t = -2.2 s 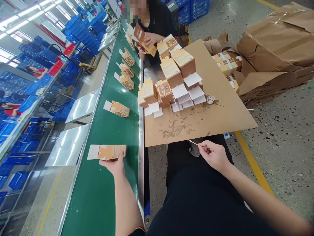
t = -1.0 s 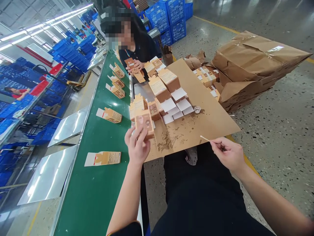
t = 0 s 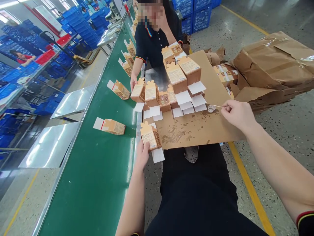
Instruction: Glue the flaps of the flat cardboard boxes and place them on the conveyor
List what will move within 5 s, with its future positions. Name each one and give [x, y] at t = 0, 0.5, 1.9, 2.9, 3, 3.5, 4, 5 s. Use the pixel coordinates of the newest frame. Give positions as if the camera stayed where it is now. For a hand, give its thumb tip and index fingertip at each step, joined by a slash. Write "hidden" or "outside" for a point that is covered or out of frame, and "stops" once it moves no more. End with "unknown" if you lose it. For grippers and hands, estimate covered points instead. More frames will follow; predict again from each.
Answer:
cotton glue swab: [218, 106] [187, 138] [195, 154] [210, 143] [212, 141] [221, 137] [214, 107] [176, 145]
tan printed carton: [151, 136] [156, 132] hidden [112, 132] stops
tan printed carton: [152, 94] [152, 94] [152, 94] [152, 94] [152, 94] [147, 114] [153, 135] [161, 130]
left hand: [149, 140]/[149, 135] [157, 137]/[151, 129] unknown
right hand: [222, 110]/[222, 112] [192, 142]/[192, 146] [199, 157]/[200, 163] unknown

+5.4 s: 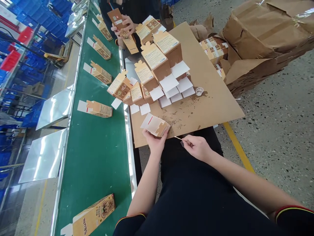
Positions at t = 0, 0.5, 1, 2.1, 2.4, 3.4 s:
cotton glue swab: [179, 138] [187, 140] [190, 131] [200, 118] [204, 93] [173, 136]
tan printed carton: [158, 127] [124, 135] [96, 123] stops
tan printed carton: [120, 86] [120, 86] [120, 86] [117, 92] [124, 123] [155, 124]
left hand: [167, 130]/[150, 127] [136, 133]/[117, 137] [95, 141]/[68, 150] [116, 97]/[111, 99] [132, 129]/[129, 118] [165, 130]/[151, 123]
right hand: [184, 142]/[185, 147] [191, 142]/[192, 147] [195, 133]/[196, 138] [205, 121]/[204, 125] [207, 95]/[208, 100] [177, 138]/[180, 144]

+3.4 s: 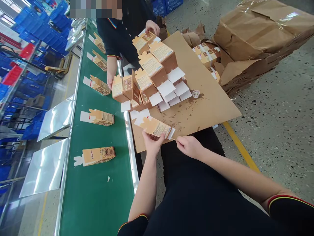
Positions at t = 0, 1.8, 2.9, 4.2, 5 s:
cotton glue swab: [174, 139] [192, 135] [192, 134] [181, 147] [197, 131]
tan printed carton: [156, 128] [99, 116] stops
tan printed carton: [119, 88] [119, 88] [141, 131] [159, 134] [87, 154]
right hand: [178, 141]/[181, 147] [196, 137]/[197, 142] [196, 137]/[196, 141] [187, 150]/[189, 155] [200, 133]/[201, 136]

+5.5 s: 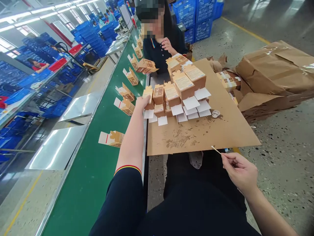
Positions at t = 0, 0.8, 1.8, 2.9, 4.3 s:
cotton glue swab: [216, 150] [224, 113] [182, 145] [200, 156] [222, 126]
tan printed carton: [148, 96] hidden [170, 132] hidden [139, 101]
tan printed carton: hidden [146, 99] [146, 99] [146, 99] [129, 114]
right hand: [221, 155]/[219, 157] [230, 117]/[228, 117] [186, 149]/[187, 154] [206, 162]/[206, 168] [226, 129]/[225, 131]

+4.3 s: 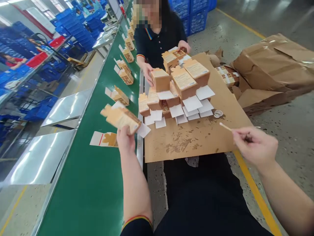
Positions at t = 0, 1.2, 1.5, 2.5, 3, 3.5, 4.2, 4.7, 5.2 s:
cotton glue swab: [226, 127] [173, 141] [177, 145] [202, 155] [211, 149] [217, 146] [220, 113] [174, 146] [184, 158]
tan printed carton: [122, 119] [157, 138] [161, 138] [111, 155] [129, 116] stops
tan printed carton: hidden hidden hidden hidden [147, 97] [142, 98] [155, 135] [156, 135] [165, 141]
left hand: [131, 120]/[129, 117] [165, 139]/[150, 133] [169, 141]/[152, 134] [120, 151]/[98, 157] [122, 103]/[119, 101] [139, 101]/[138, 105] [160, 140]/[152, 133] [161, 140]/[152, 132] [170, 147]/[154, 139]
right hand: [231, 131]/[230, 133] [176, 143]/[178, 147] [182, 148]/[184, 153] [208, 157]/[209, 163] [218, 151]/[217, 156] [224, 149]/[224, 154] [224, 114]/[225, 117] [179, 150]/[181, 156] [192, 161]/[194, 169]

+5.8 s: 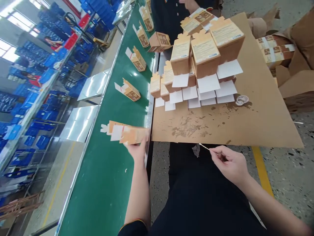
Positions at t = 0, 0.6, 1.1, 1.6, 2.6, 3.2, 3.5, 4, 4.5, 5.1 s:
cotton glue swab: [205, 147] [221, 141] [234, 129] [246, 102] [192, 144] [197, 152] [207, 146] [223, 141] [242, 128] [247, 101]
tan printed carton: [132, 135] [133, 102] stops
tan printed carton: hidden [158, 77] [156, 76] [162, 116] [172, 126] [174, 124] [124, 131] [121, 122] stops
tan printed carton: hidden hidden hidden hidden hidden hidden [159, 73] [159, 73] [153, 76] [165, 114]
left hand: [147, 135]/[129, 134] [130, 135]/[122, 137] [157, 81]/[154, 85] [167, 124]/[162, 117] [181, 135]/[166, 126] [181, 133]/[166, 126] [137, 132]/[120, 136] [132, 118]/[129, 117] [152, 80]/[149, 84] [174, 122]/[164, 114]
right hand: [210, 151]/[210, 157] [227, 145]/[226, 151] [241, 134]/[239, 138] [239, 99]/[249, 108] [199, 148]/[199, 155] [204, 156]/[205, 163] [212, 149]/[212, 154] [229, 145]/[229, 149] [250, 135]/[246, 138] [252, 104]/[252, 108]

